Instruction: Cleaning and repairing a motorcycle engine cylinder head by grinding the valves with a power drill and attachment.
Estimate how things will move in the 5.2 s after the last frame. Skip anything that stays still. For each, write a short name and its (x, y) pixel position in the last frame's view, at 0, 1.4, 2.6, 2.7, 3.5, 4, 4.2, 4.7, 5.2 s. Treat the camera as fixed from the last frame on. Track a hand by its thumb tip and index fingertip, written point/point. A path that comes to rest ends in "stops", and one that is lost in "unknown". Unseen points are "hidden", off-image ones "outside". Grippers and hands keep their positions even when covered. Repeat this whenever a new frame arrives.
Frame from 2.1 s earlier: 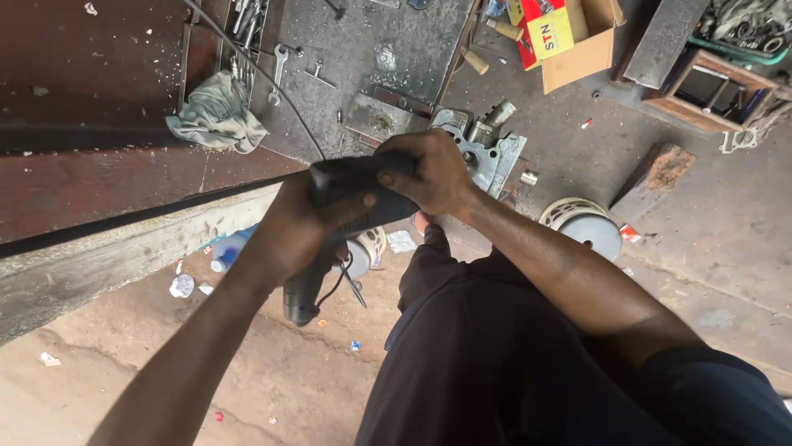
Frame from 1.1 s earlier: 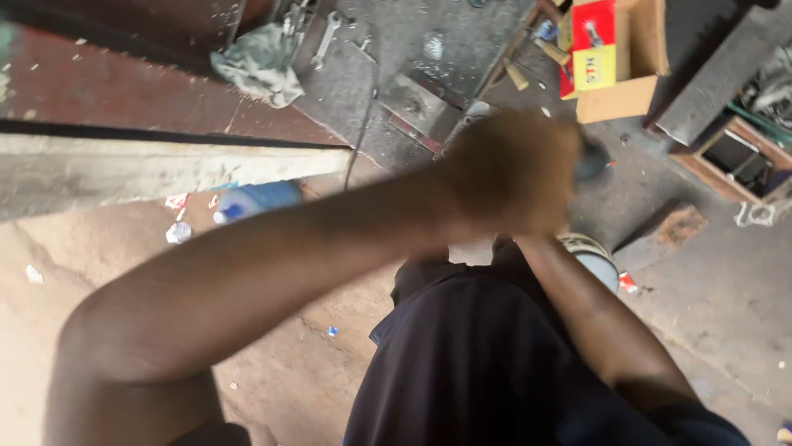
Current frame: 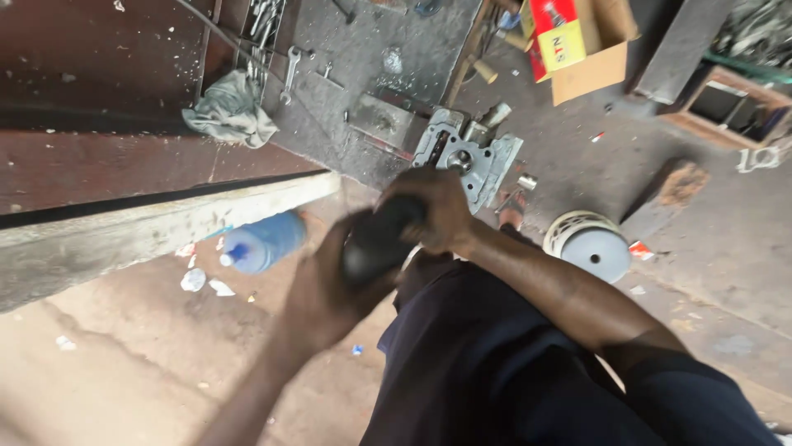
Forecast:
corded power drill: (381, 235) (398, 307) (404, 306) (403, 306) (404, 306) (403, 299) (403, 301) stops
left hand: (403, 280)/(369, 214) (411, 358)/(374, 301) (423, 344)/(384, 293) stops
right hand: (411, 235)/(391, 196) (393, 321)/(384, 291) (405, 308)/(393, 284) stops

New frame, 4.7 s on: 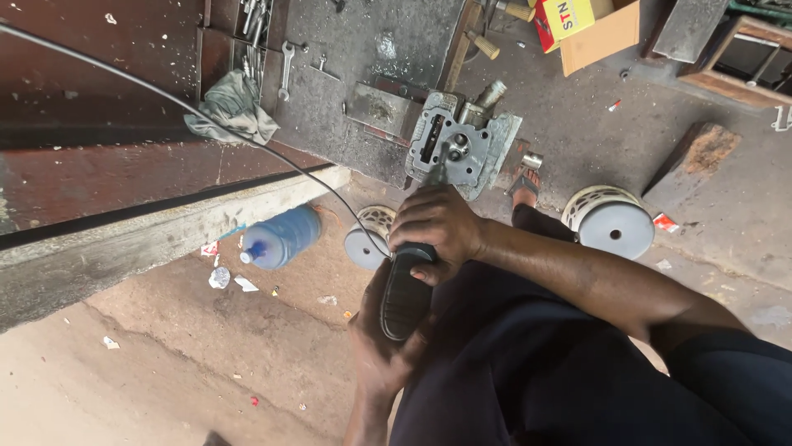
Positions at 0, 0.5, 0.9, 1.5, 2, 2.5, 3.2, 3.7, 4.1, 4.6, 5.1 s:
corded power drill: (411, 273) (411, 274) (413, 269) (410, 265) (403, 277) (393, 292) (407, 334) (392, 328) (386, 340) (440, 309) (414, 284)
left hand: (431, 313)/(387, 260) (429, 314)/(390, 262) (430, 308)/(391, 256) (427, 307)/(391, 256) (420, 310)/(387, 263) (434, 380)/(402, 325) (434, 362)/(395, 324) (409, 350)/(379, 318) (408, 375)/(357, 334) (462, 327)/(420, 299) (433, 295)/(407, 269)
right hand: (412, 274)/(399, 248) (412, 273)/(401, 250) (413, 267)/(404, 247) (409, 266)/(402, 243) (402, 270)/(391, 248) (386, 297)/(386, 273) (403, 339)/(396, 314) (384, 331)/(384, 306) (380, 335)/(378, 300) (429, 308)/(414, 286) (390, 287)/(404, 263)

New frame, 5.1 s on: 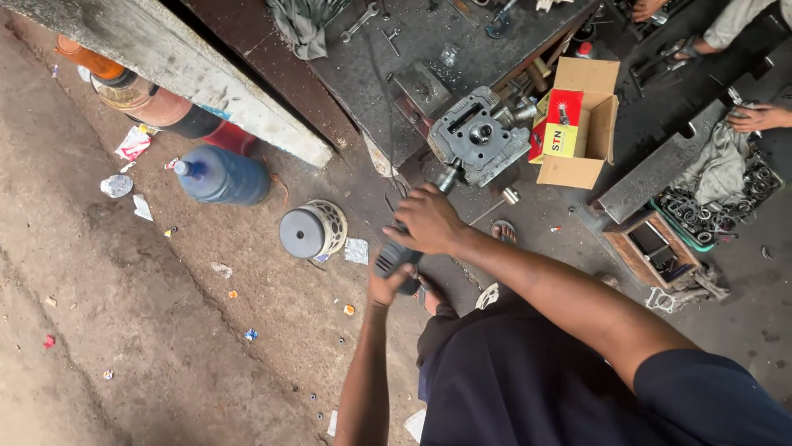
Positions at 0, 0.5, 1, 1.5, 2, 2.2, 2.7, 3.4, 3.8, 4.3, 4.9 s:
corded power drill: (402, 248) (393, 233) (456, 241) (391, 252) (434, 223) (449, 241) (414, 239) (417, 243) (424, 253) (431, 254) (431, 255)
left hand: (412, 267)/(396, 238) (407, 258)/(392, 233) (469, 277)/(431, 219) (394, 264)/(391, 251) (451, 245)/(422, 203) (458, 272)/(422, 216) (418, 265)/(409, 243) (425, 280)/(403, 239) (430, 291)/(397, 241) (446, 292)/(404, 250) (443, 291)/(403, 249)
right hand: (389, 230)/(408, 222) (390, 205)/(396, 207) (473, 215)/(446, 213) (380, 226)/(389, 225) (450, 196)/(428, 202) (471, 218)/(441, 214) (417, 205)/(431, 198) (424, 196)/(419, 201) (422, 204)/(418, 206) (419, 208)/(409, 210) (422, 211)/(409, 212)

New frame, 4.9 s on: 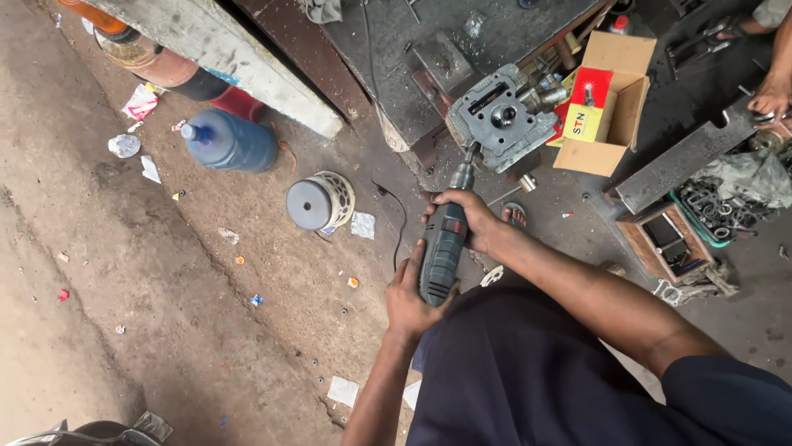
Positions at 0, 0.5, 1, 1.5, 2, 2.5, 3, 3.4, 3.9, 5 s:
corded power drill: (444, 245) (441, 247) (438, 259) (450, 247) (449, 242) (436, 233) (437, 233) (435, 216) (462, 124) (495, 184)
left hand: (456, 284)/(416, 238) (455, 291)/(418, 240) (450, 304)/(414, 255) (465, 284)/(428, 241) (462, 284)/(428, 241) (444, 276)/(417, 229) (445, 275)/(416, 226) (441, 265)/(408, 211) (519, 131)/(479, 91) (518, 219)/(487, 151)
right hand: (437, 198)/(423, 198) (438, 200)/(428, 201) (433, 213)/(424, 211) (442, 202)/(435, 199) (443, 196)/(436, 198) (442, 187)/(435, 190) (445, 185)/(438, 185) (466, 158)/(438, 173) (513, 113)/(448, 140) (529, 131)/(472, 153)

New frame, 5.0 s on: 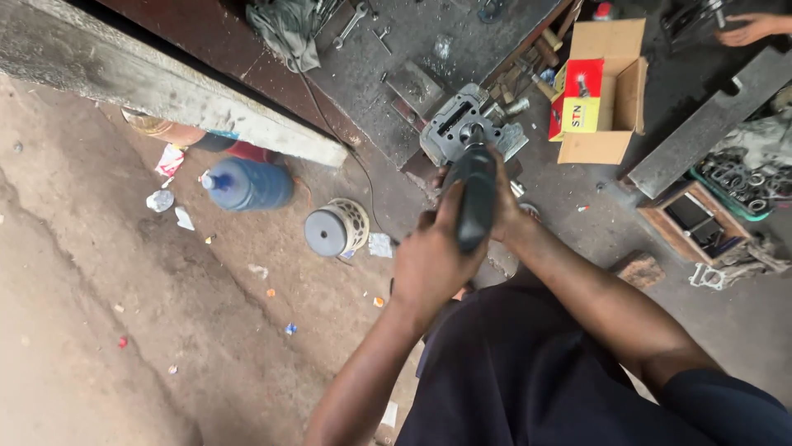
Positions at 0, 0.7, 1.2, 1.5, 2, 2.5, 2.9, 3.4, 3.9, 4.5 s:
corded power drill: (473, 196) (386, 144) (438, 197) (413, 189) (239, 151) (310, 59) (357, 58) stops
steel vise handle: (516, 190) (516, 190) (516, 190) (516, 190) (516, 190) (516, 190) (510, 177) (481, 191) (515, 169) (510, 172)
left hand: (486, 234)/(449, 173) (380, 159)/(369, 142) (420, 260)/(417, 196) (387, 258)/(391, 186) (258, 217)/(257, 211) (296, 79)/(306, 82) (309, 94)/(311, 87) (464, 217)/(461, 208) (497, 134)/(473, 82) (494, 148)/(473, 70)
right hand: (495, 143)/(446, 171) (460, 161)/(424, 176) (462, 132)/(446, 148) (448, 127)/(443, 134) (257, 89)/(259, 105) (402, 183)/(404, 183) (509, 166)/(518, 173) (501, 168)/(510, 165) (559, 130)/(549, 138) (488, 183)/(494, 186)

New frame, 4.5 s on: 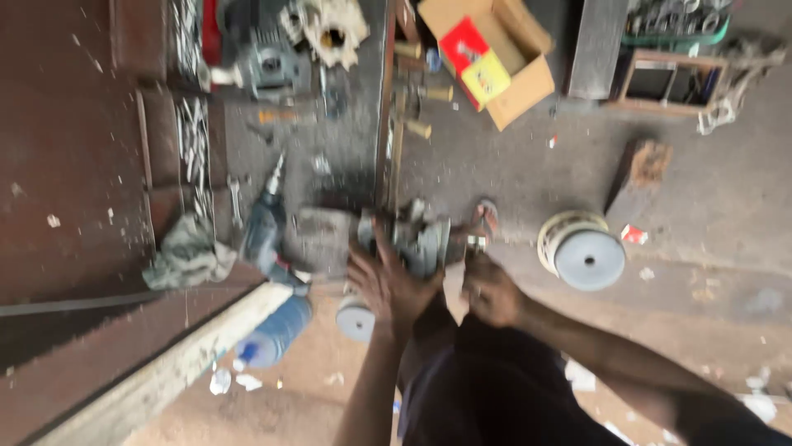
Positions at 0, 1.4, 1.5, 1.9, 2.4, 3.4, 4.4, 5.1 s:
grey cylinder head with intake pipe: (402, 244) (412, 245) (418, 253) (417, 252) (405, 249) (389, 251) (443, 288) (419, 260)
left hand: (443, 267)/(370, 219) (420, 300)/(343, 238) (400, 295)/(339, 232) (354, 275)/(340, 246) (344, 278)/(326, 253) (317, 307)/(294, 286) (348, 344)/(322, 331) (274, 223)/(263, 212)
right hand: (461, 296)/(469, 296) (405, 283)/(428, 223) (412, 282)/(443, 225) (408, 288)/(421, 256) (403, 280)/(408, 257) (352, 299)/(371, 269) (436, 440)/(459, 358) (416, 295)/(432, 257)

